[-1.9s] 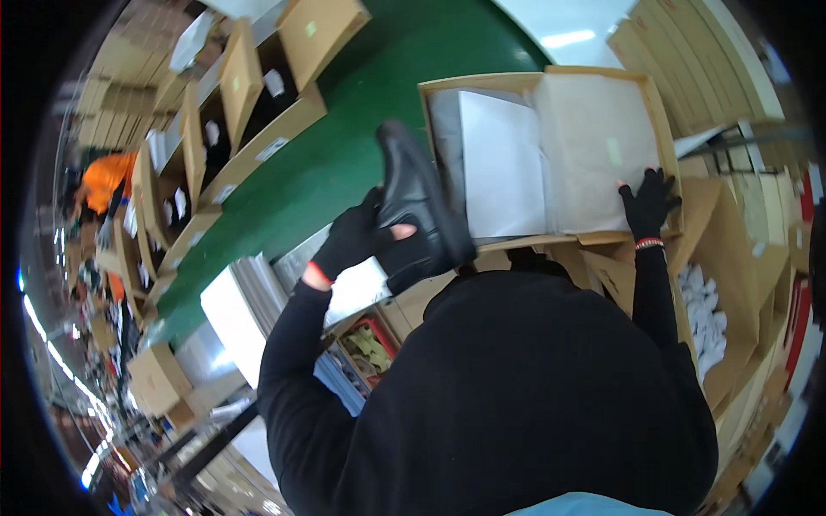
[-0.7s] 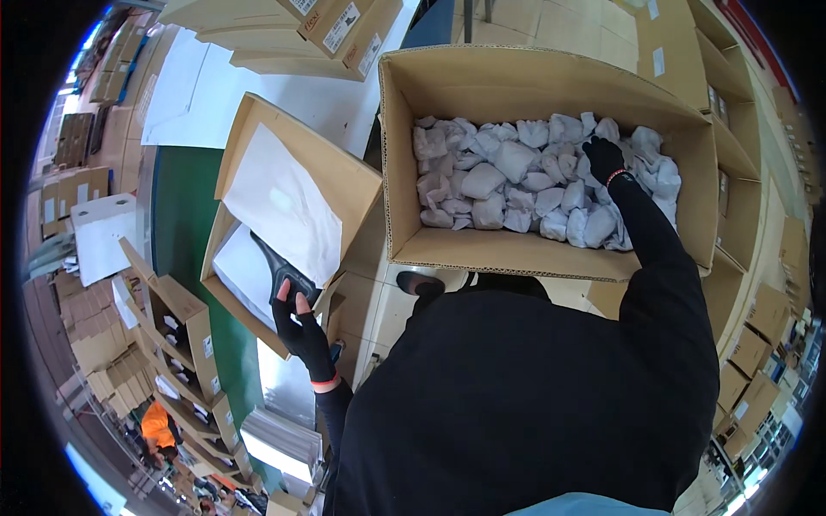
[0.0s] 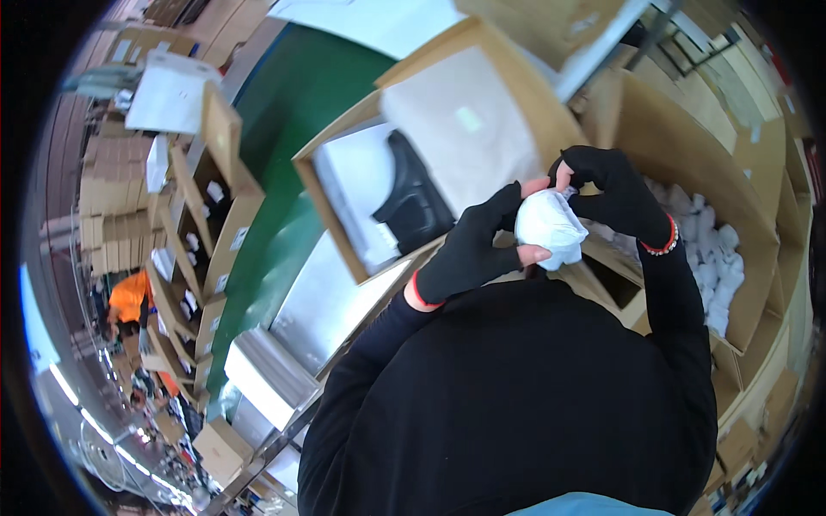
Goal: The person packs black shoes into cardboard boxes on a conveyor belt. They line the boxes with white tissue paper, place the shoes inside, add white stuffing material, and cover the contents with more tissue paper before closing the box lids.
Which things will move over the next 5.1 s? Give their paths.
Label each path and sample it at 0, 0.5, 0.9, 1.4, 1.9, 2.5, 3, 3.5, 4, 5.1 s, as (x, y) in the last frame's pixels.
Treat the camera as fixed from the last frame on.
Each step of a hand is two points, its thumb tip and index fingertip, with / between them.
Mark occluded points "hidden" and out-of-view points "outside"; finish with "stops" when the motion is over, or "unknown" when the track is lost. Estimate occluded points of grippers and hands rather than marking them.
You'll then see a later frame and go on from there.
cardboard shoe box: (432, 155) (418, 160) (410, 158) (379, 170) (365, 179) (353, 78) (415, 61) (436, 41) (409, 48) (409, 48)
white tissue paper: (452, 135) (467, 146) (462, 148) (371, 189) (374, 194) (374, 194) hidden hidden hidden hidden
crumpled white paper wad: (550, 227) (385, 124) (396, 124) hidden hidden hidden hidden hidden hidden hidden
cardboard shoe box: (226, 174) (226, 174) (226, 174) (226, 174) (226, 174) (226, 174) (226, 174) (223, 178) (273, 203) (355, 183)
black ankle boot: hidden hidden hidden hidden hidden hidden hidden hidden (259, 240) (255, 284)
black ankle boot: hidden hidden hidden hidden hidden hidden hidden (227, 186) (227, 186) (301, 278)
left hand: (539, 255)/(534, 183) (390, 136)/(373, 120) (392, 136)/(381, 111) (363, 225)/(365, 198) (346, 211)/(311, 183) (416, 165)/(391, 142) (368, 223)/(356, 210) (248, 219)/(231, 211) (294, 256)/(292, 253) (261, 328)/(250, 316)
right hand: (563, 206)/(564, 188) (519, 182)/(550, 152) (501, 174)/(538, 149) (345, 279)/(346, 268) (476, 142)/(489, 117) outside (468, 109)/(454, 72) (505, 66)/(488, 34) (433, 42)/(446, 29) (392, 110)/(374, 75)

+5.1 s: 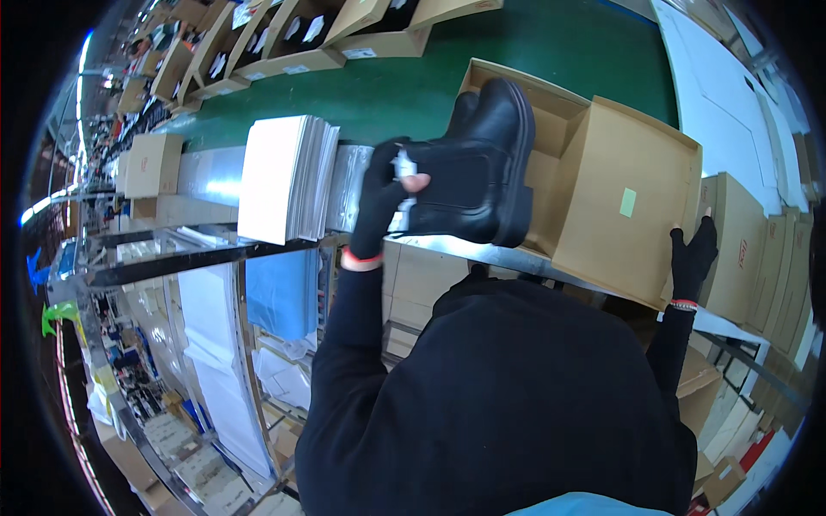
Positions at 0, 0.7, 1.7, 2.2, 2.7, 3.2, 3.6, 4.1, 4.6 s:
cardboard shoe box: (581, 181) (537, 164) (546, 170) (599, 216) stops
black ankle boot: (454, 129) (342, 179) stops
black ankle boot: (475, 174) (391, 188) (385, 193) stops
white tissue paper: hidden hidden (203, 332) (188, 310) (461, 202) (535, 192) (555, 186) (569, 190) (567, 183)
left hand: (423, 180)/(413, 144) (346, 209)/(337, 195) (182, 289)/(186, 288) (249, 256)/(259, 238) (427, 162)/(421, 121) (393, 110)/(407, 84) (465, 74)/(462, 55) (431, 81)/(424, 54) (480, 183)/(477, 152)
right hand: (678, 227)/(706, 209) (535, 239)/(528, 222) (548, 256)/(539, 239) (509, 189)/(498, 179) (684, 180)/(679, 167) (743, 270)/(739, 260) (723, 319)/(729, 307) (706, 346)/(723, 321) (560, 236)/(572, 163)

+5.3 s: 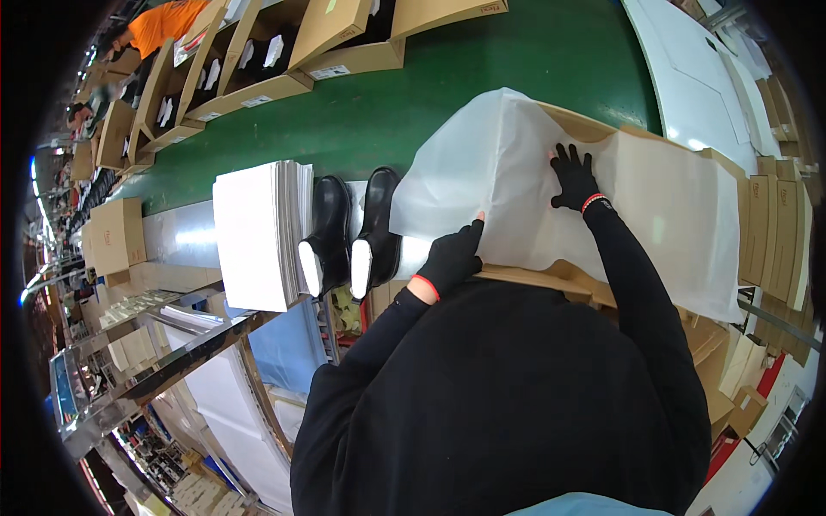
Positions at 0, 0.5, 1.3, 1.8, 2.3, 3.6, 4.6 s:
black ankle boot: (327, 236) (316, 241) (472, 279) (562, 202) (534, 186) (540, 198) (540, 198)
white tissue paper: (561, 200) (546, 206) (604, 223) (595, 229) (589, 231) (624, 226) (624, 226)
left hand: (480, 266)/(481, 215) (330, 283)/(303, 257) (440, 254)/(422, 234) (480, 253)/(483, 218) (479, 269)/(487, 237) (639, 376)/(644, 365) (653, 353)/(677, 321)
right hand: (556, 206)/(552, 154) (546, 239)/(539, 180) (500, 283)/(481, 225) (572, 196)/(560, 194) (542, 179)/(525, 178) (646, 394)/(652, 396) (697, 350)/(699, 306)

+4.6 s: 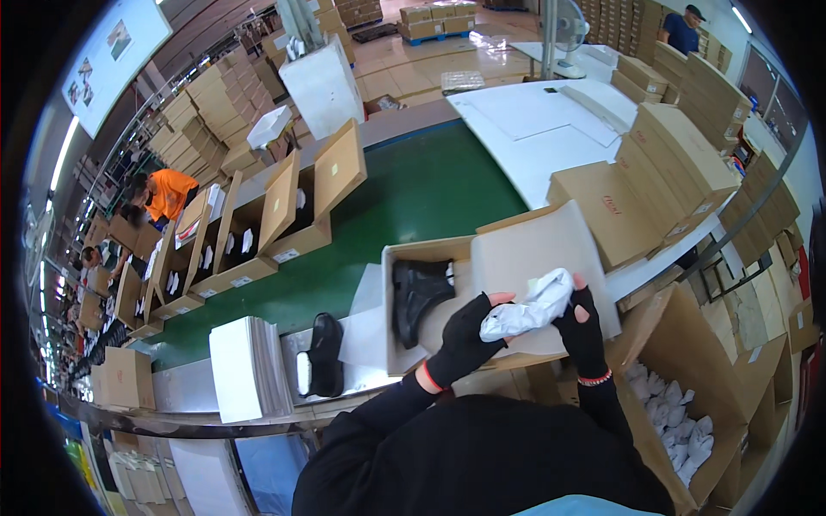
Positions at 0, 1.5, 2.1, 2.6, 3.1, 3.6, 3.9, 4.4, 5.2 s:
black ankle boot: (323, 356) (323, 356) (323, 356) (323, 356) (323, 356) (323, 356) (323, 356) (323, 356) (371, 320)
white tissue paper: (503, 277) (503, 277) (479, 306) (487, 300) (512, 301) stops
crumpled white paper wad: (529, 307) hidden (415, 365) hidden hidden hidden hidden hidden hidden
stiff white paper sheet: hidden hidden hidden hidden (233, 368) (225, 361) (331, 282) (446, 304) (435, 296)
left hand: (521, 338)/(514, 297) (418, 361)/(421, 351) (366, 357)/(357, 357) (480, 358)/(479, 339) (235, 355)/(220, 356) (205, 378)/(197, 382) (318, 316)/(310, 305) (433, 324)/(416, 301) (362, 330)/(357, 300)
right hand: (577, 308)/(565, 279) (450, 297)/(436, 268) (484, 316)/(474, 290) (423, 346)/(399, 309) (448, 379)/(437, 363) (445, 368)/(436, 354) (477, 304)/(472, 282) (525, 357)/(529, 302) (553, 361)/(553, 306)

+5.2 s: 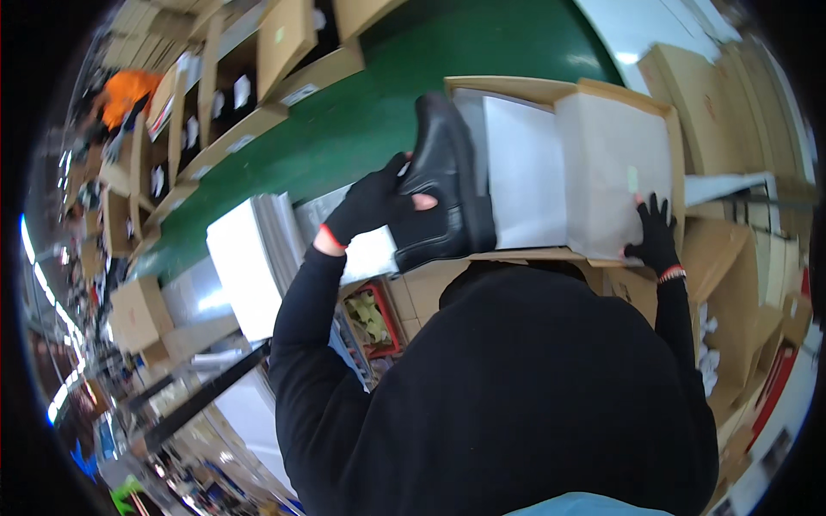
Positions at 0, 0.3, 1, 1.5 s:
black ankle boot: (443, 191) (547, 193) (548, 202) (548, 202)
left hand: (430, 205)/(411, 157) (545, 196)/(520, 167) (469, 230)/(446, 221) (537, 253)/(536, 246)
right hand: (626, 253)/(639, 194) (622, 252)/(642, 199) (665, 317)/(669, 304) (632, 298)/(635, 282)

